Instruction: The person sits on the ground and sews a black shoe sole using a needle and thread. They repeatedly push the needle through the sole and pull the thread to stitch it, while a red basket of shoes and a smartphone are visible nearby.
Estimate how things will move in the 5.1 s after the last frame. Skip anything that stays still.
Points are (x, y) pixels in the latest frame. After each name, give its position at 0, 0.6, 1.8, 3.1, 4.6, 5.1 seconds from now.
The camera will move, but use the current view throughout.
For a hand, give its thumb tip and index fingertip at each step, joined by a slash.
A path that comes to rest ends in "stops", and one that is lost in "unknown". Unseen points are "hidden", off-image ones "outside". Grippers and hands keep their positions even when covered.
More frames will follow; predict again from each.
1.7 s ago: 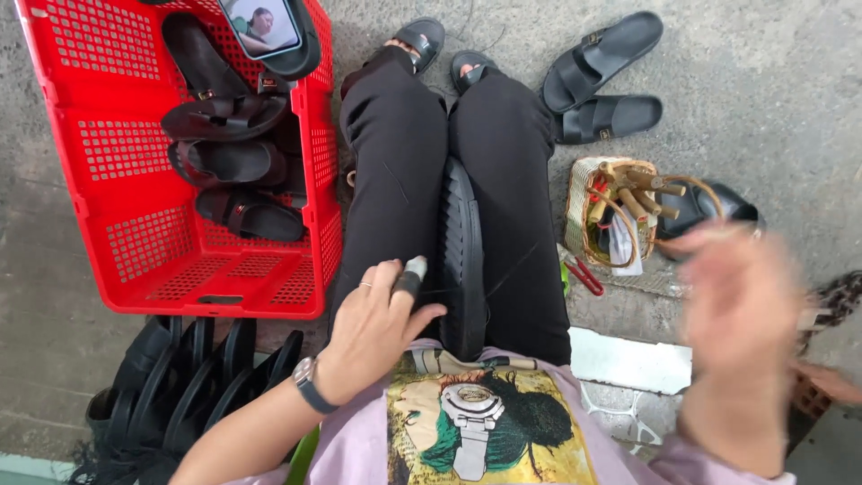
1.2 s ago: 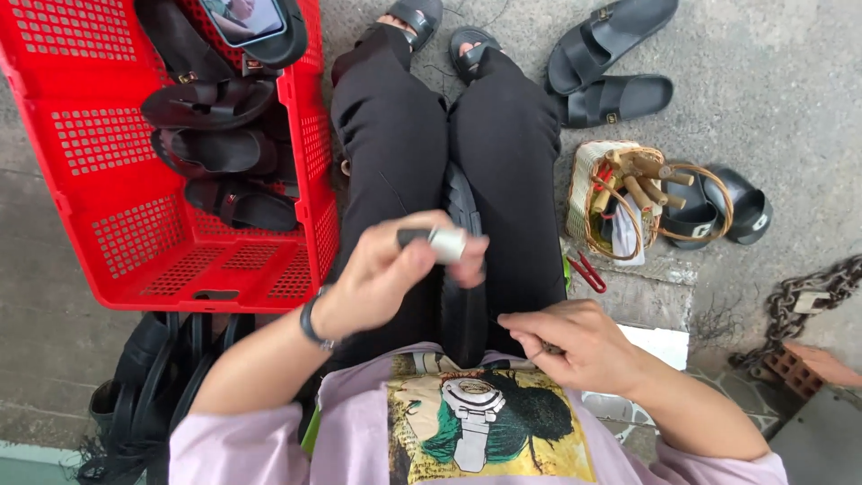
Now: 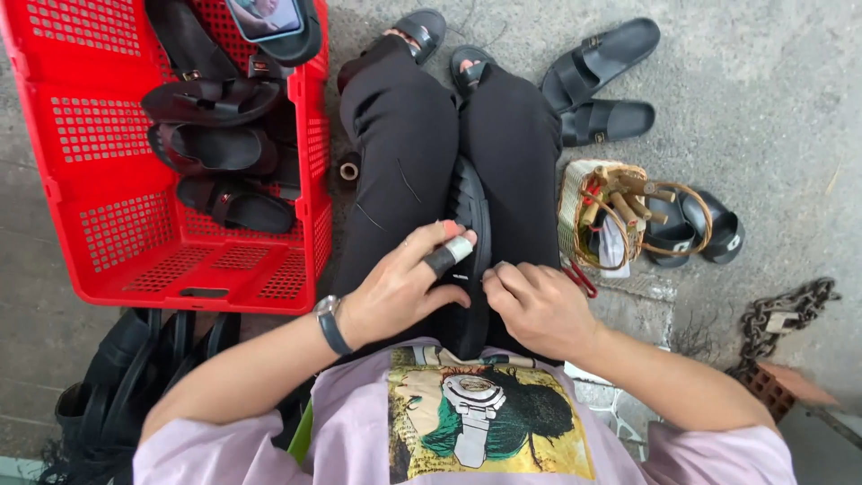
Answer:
wooden-handled stitching awl: (501, 272) (513, 281) (541, 326) (496, 274) (544, 291) (596, 272)
black sewing thread: (404, 189) (438, 285) (498, 302) (365, 220) (511, 275) (526, 263)
left hand: (477, 295)/(468, 235) (453, 300)/(457, 276) (463, 275)/(469, 304) (472, 288)/(450, 231) (485, 290)/(478, 290) (475, 304)/(439, 269)
right hand: (503, 289)/(486, 270) (511, 297)/(488, 274) (525, 321)/(508, 313) (502, 284)/(487, 264) (567, 294)/(522, 278) (616, 281)/(590, 256)

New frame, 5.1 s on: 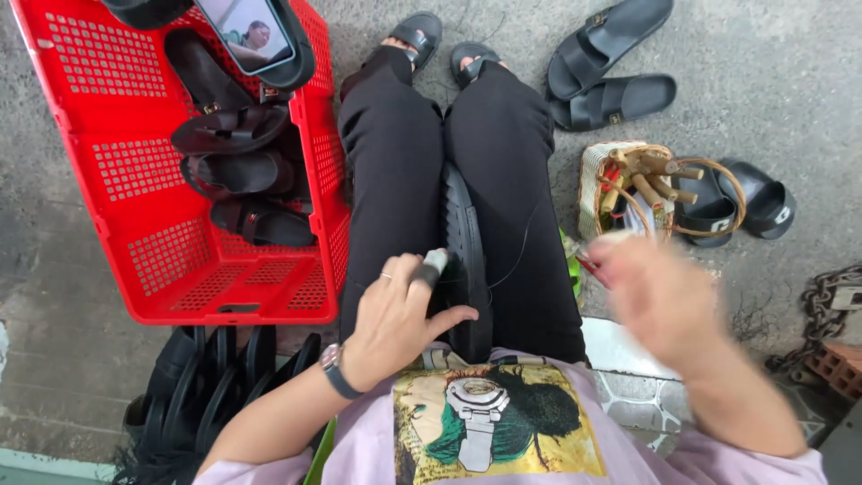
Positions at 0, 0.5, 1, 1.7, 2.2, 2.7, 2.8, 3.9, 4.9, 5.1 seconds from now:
wooden-handled stitching awl: (595, 264) (531, 319) (522, 275) (494, 272) (510, 271) (518, 280) (531, 279) (540, 315) (488, 269) (494, 272)
black sewing thread: (517, 261) (479, 270) (443, 267) (439, 273) (452, 278) (482, 278) (494, 277) (487, 275) (361, 235) (446, 272)
left hand: (472, 307)/(434, 274) (446, 192)/(463, 245) (453, 273)/(437, 227) (460, 316)/(442, 304) (451, 291)/(450, 268) (482, 304)/(463, 311) (488, 301)/(465, 308) (453, 203)/(465, 250) (470, 288)/(429, 262) (456, 315)/(447, 303)
right hand: (616, 273)/(588, 249) (510, 309)/(496, 306) (528, 283)/(482, 264) (498, 282)/(489, 260) (514, 285)/(481, 266) (530, 289)/(513, 279) (540, 288)/(522, 278) (514, 300)/(494, 299) (498, 277)/(476, 259) (502, 281)/(486, 257)

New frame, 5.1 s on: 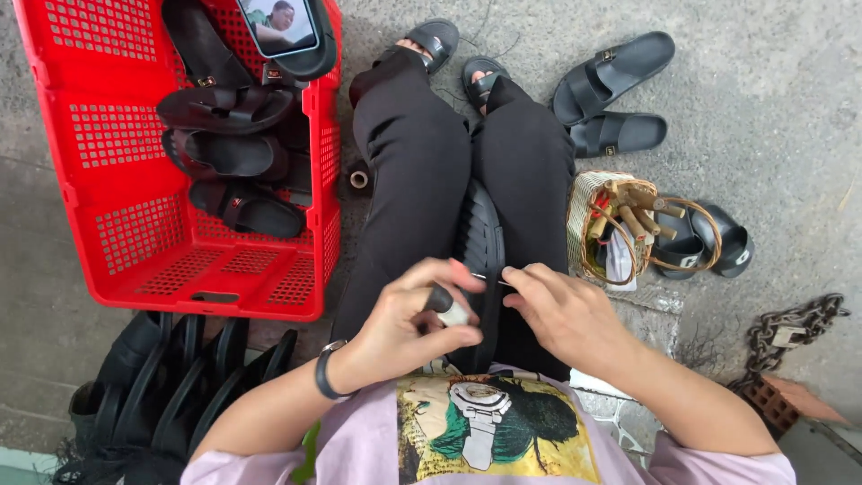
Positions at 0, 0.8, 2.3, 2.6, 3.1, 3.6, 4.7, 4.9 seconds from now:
wooden-handled stitching awl: (509, 284) (537, 305) (533, 280) (509, 280) (515, 286) (605, 290) (556, 287) (530, 287)
black sewing thread: (471, 280) (514, 293) (459, 275) (463, 276) (471, 279) (544, 284) (532, 285) (503, 285)
left hand: (477, 323)/(468, 311) (500, 300)/(485, 314) (474, 286)/(457, 261) (489, 298)/(463, 268) (460, 299)/(472, 278) (495, 302)/(516, 270) (522, 290)/(495, 298) (499, 308)/(472, 317)
right hand: (514, 294)/(503, 270) (550, 310)/(521, 296) (540, 291)/(499, 269) (528, 292)/(496, 269) (513, 296)/(506, 270) (599, 305)/(551, 280) (561, 305)/(554, 279) (537, 292)/(527, 279)

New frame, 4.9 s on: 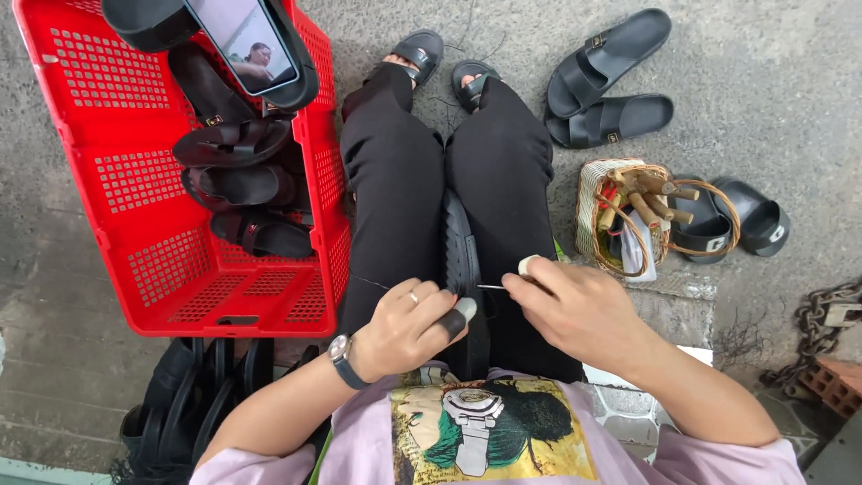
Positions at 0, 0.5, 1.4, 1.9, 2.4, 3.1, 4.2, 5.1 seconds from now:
black sandal with ribbed sole: (463, 280) (460, 273) (454, 275) (449, 285) (447, 281) (451, 262) (446, 252) (456, 244)
wooden-handled stitching awl: (515, 286) (504, 288) (512, 270) (501, 276) (482, 289) (474, 259) (525, 263) (495, 296)
black sewing thread: (480, 287) (480, 283) (406, 245) (359, 249) (344, 251) (344, 251) (460, 264) (467, 289)
left hand: (478, 310)/(452, 321) (458, 284)/(426, 265) (377, 202)/(366, 194) (462, 297)/(436, 261) (462, 316)/(445, 271) (454, 288)/(446, 238) (465, 277)/(437, 283) (465, 293)/(447, 304)
right hand: (522, 290)/(510, 278) (505, 296)/(493, 268) (515, 279)/(474, 260) (519, 286)/(473, 266) (497, 307)/(472, 285) (487, 271)/(469, 256) (541, 268)/(500, 253) (520, 304)/(504, 299)

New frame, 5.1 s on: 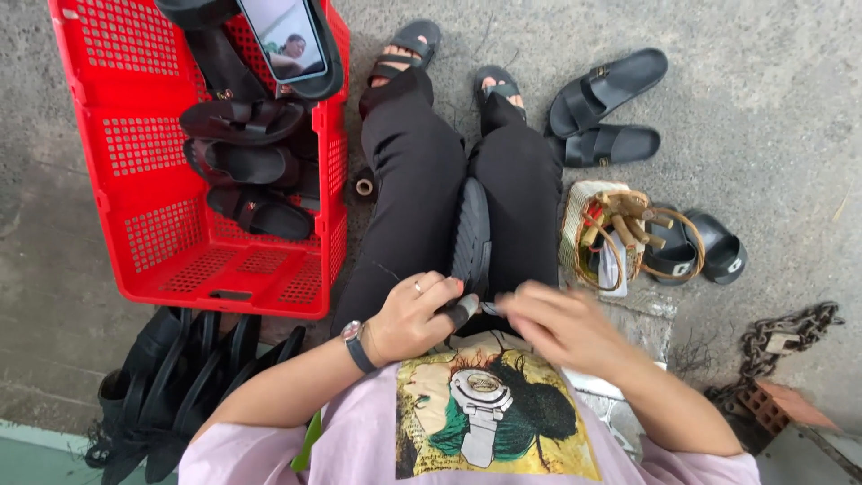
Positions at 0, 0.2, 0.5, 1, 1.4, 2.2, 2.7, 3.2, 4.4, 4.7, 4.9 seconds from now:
black sandal with ribbed sole: (471, 256) (469, 261) (466, 263) (461, 267) (461, 267) (458, 279) (458, 268) (452, 270) (467, 267) (460, 271) (460, 271)
wooden-handled stitching awl: (501, 309) (565, 287) (523, 320) (522, 312) (515, 276) (485, 284) (490, 279) (536, 298) (511, 303) (527, 316) (520, 308)
black sewing thread: (485, 302) (505, 278) (486, 295) (479, 249) (424, 260) (427, 272) (428, 279) (343, 283) (485, 290) (487, 296) (481, 261)
left hand: (477, 304)/(457, 313) (481, 323)/(464, 297) (465, 298)/(448, 304) (447, 139)/(477, 182) (410, 239)/(405, 215) (469, 306)/(445, 266) (450, 286)/(450, 258) (466, 310)/(476, 298) (473, 299)/(435, 284) (458, 279)/(470, 299) (474, 183)/(498, 213)
right hand: (524, 317)/(510, 312) (569, 307)/(556, 276) (506, 309)/(494, 307) (502, 300)/(487, 297) (520, 286)/(482, 266) (497, 296)/(477, 277) (490, 291)/(480, 270) (556, 321)/(520, 298) (504, 317)/(500, 282) (509, 310)/(503, 311) (497, 304)/(491, 306)

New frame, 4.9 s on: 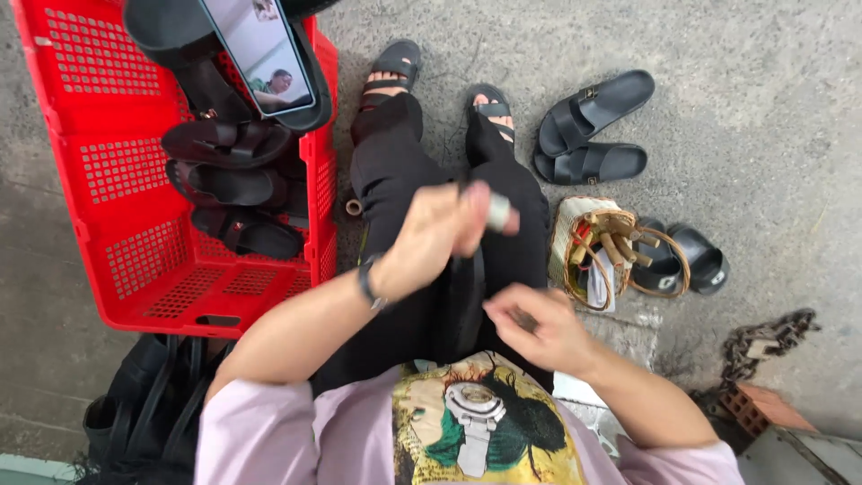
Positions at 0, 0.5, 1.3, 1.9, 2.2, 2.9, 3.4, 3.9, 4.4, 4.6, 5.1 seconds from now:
wooden-handled stitching awl: (520, 317) (519, 281) (508, 280) (511, 285) (507, 284) (510, 285) (485, 286) (497, 286) (494, 283) (498, 288) (579, 289)
black sewing thread: (485, 272) (449, 272) hidden hidden hidden hidden hidden (450, 295) (462, 284) (456, 287) (515, 293)
left hand: (478, 194)/(501, 223) (438, 267)/(432, 235) (463, 310)/(455, 244) (458, 308)/(447, 248) (458, 308)/(446, 248) (458, 310)/(447, 251) (474, 309)/(453, 258) (447, 303)/(456, 285) (483, 311)/(468, 273) (456, 295)/(460, 276) (474, 307)/(464, 303)
right hand: (498, 312)/(492, 315) (525, 293)/(487, 275) (517, 292)/(475, 274) (519, 294)/(475, 276) (517, 292)/(471, 277) (519, 292)/(472, 276) (502, 301)/(475, 278) (510, 301)/(491, 278) (514, 297)/(488, 280) (502, 302)/(487, 279) (577, 305)/(528, 293)

